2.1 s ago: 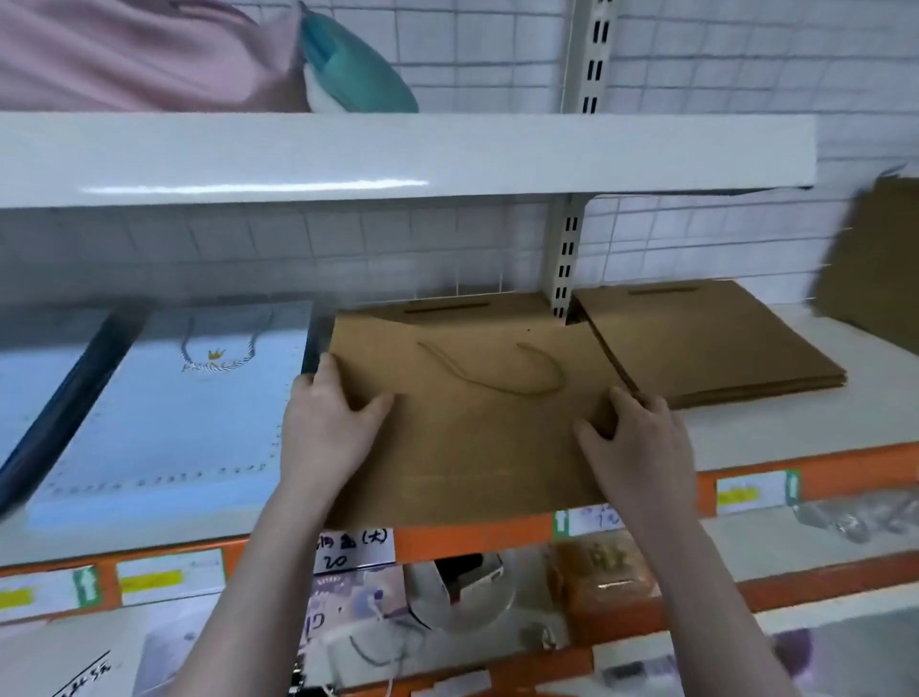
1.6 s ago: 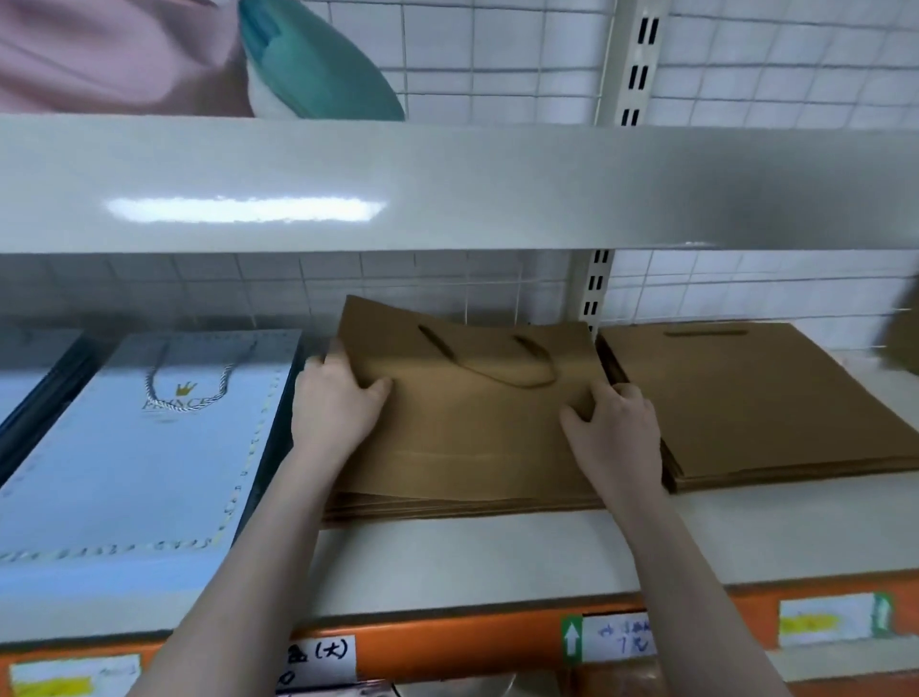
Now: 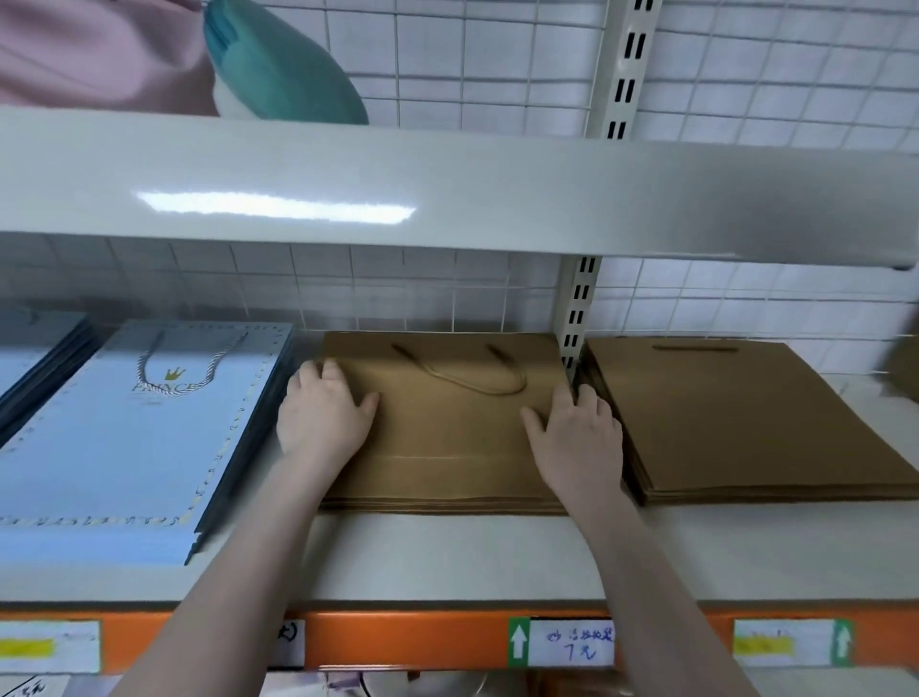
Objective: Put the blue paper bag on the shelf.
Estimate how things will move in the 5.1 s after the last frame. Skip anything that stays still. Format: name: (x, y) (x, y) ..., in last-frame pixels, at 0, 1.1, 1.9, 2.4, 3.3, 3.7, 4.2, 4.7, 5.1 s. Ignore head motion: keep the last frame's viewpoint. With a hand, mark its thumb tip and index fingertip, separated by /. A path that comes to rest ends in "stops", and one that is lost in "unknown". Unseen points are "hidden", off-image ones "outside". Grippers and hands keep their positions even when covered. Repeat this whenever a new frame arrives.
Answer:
brown paper bag with long cord handle: (445, 417) (270, 417) stops
left hand: (375, 386)/(328, 364) outside outside outside outside outside outside outside outside
right hand: (527, 401)/(559, 384) outside outside outside outside outside outside outside outside

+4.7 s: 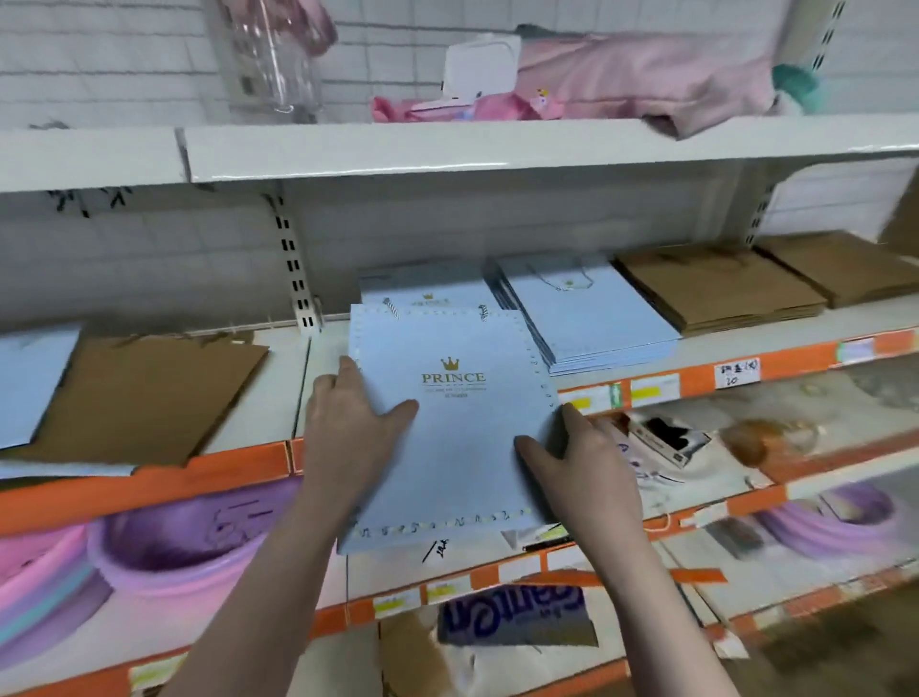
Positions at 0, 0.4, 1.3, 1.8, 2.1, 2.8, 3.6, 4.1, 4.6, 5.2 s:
blue PRINCE paper bag: (449, 424) (543, 350) (571, 307) (572, 308) (573, 306) (572, 293) stops
blue PRINCE paper bag with cord showing: (29, 381) (29, 381) (29, 381) (29, 381) (29, 381) (29, 381) (29, 381) (29, 381) (29, 381) outside
left hand: (412, 400)/(357, 367) (517, 329)/(467, 299) (556, 302)/(520, 296) (561, 304)/(517, 289) (561, 302)/(521, 297) (506, 390)/(466, 374) (13, 635)/outside outside outside outside
right hand: (521, 431)/(554, 427) (607, 354)/(635, 363) (622, 303)/(636, 304) (623, 303)/(630, 302) (623, 302)/(634, 294) (587, 360)/(582, 344) (241, 508)/(259, 452) (22, 493)/(63, 441) outside/(6, 372) outside/(29, 375)

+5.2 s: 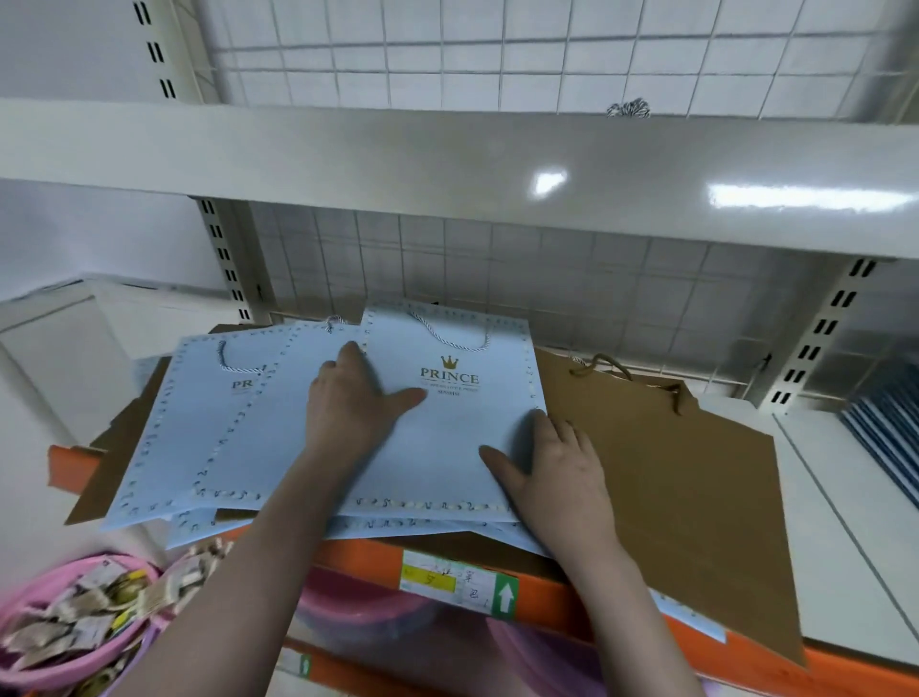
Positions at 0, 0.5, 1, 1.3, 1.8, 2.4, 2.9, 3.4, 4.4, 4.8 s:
blue PRINCE paper bag with cord showing: (442, 414) (411, 423) (455, 544) (611, 626) outside outside outside outside outside outside
left hand: (423, 386)/(361, 362) (356, 386)/(325, 349) (400, 510)/(356, 454) (580, 590)/(501, 501) outside outside outside outside outside outside
right hand: (481, 439)/(532, 402) (476, 441)/(529, 404) (542, 590)/(610, 566) outside unknown

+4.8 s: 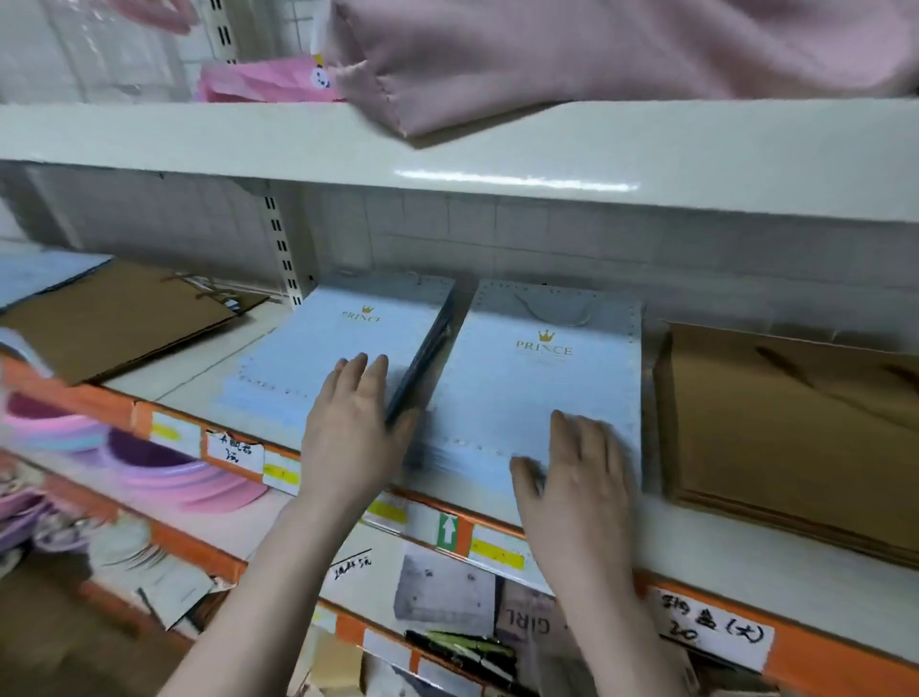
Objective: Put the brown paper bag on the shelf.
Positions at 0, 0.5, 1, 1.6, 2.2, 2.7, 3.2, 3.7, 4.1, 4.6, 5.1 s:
blue PRINCE paper bag: (43, 270) (43, 270) (43, 270) (43, 270) (43, 270) outside outside outside outside (69, 613) (414, 493)
left hand: (409, 405)/(377, 356) (120, 478)/(80, 430) outside outside (8, 274)/outside outside outside outside outside (8, 516)/(99, 439) (376, 412)/(385, 369)
right hand: (522, 459)/(558, 432) (276, 500)/(310, 449) outside/(36, 396) outside/(22, 295) outside/(49, 286) outside/(44, 278) outside/(10, 270) outside outside outside (394, 542)/(465, 576)

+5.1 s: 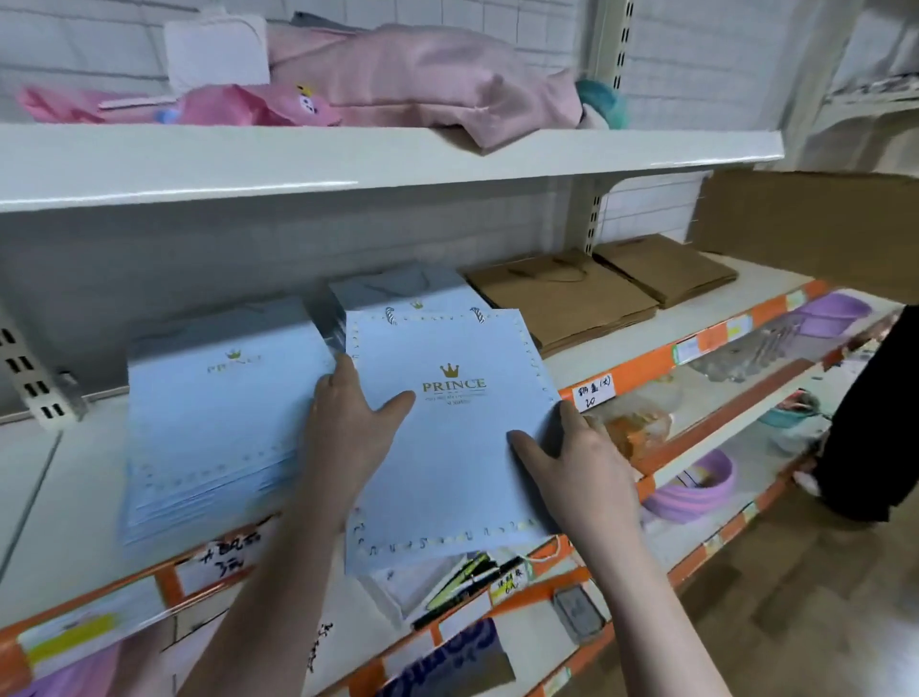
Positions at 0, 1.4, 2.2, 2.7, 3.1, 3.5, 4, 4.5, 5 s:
blue PRINCE paper bag: (451, 434) (244, 392) stops
left hand: (409, 386)/(368, 364) (193, 373)/(152, 384) (171, 391)/(109, 360) outside outside outside outside outside outside
right hand: (519, 421)/(555, 410) (299, 386)/(326, 365) (258, 374)/(295, 356) (24, 557)/(83, 505) outside outside outside outside outside

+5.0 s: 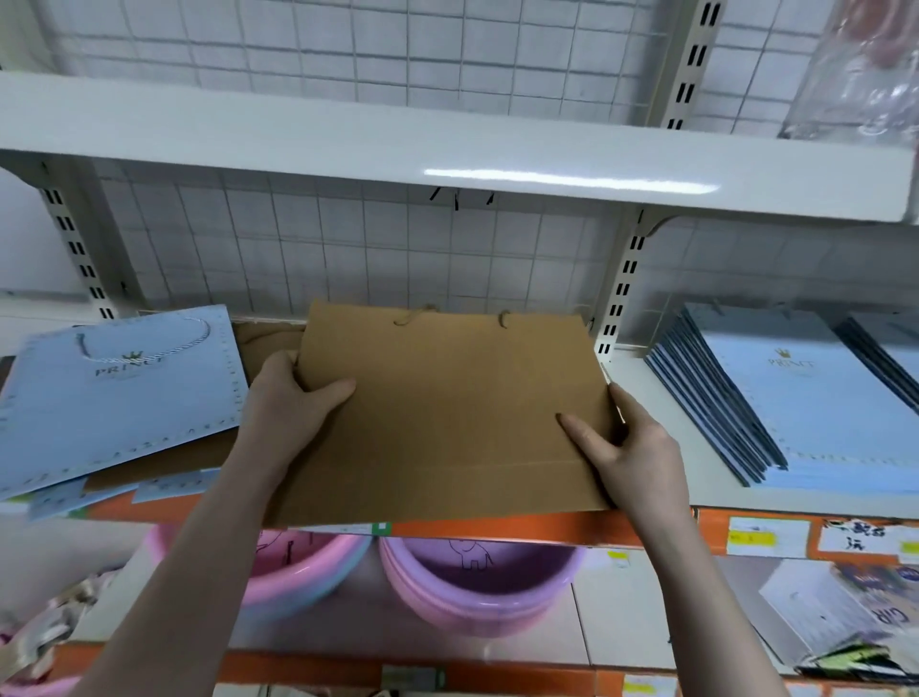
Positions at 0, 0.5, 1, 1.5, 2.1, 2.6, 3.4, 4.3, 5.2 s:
brown paper bag with short cord loop: (448, 417) (732, 589) outside outside outside outside outside outside outside
left hand: (353, 374)/(316, 358) (630, 524)/(540, 445) outside outside outside outside outside outside outside
right hand: (561, 416)/(608, 379) outside outside outside outside outside outside outside outside

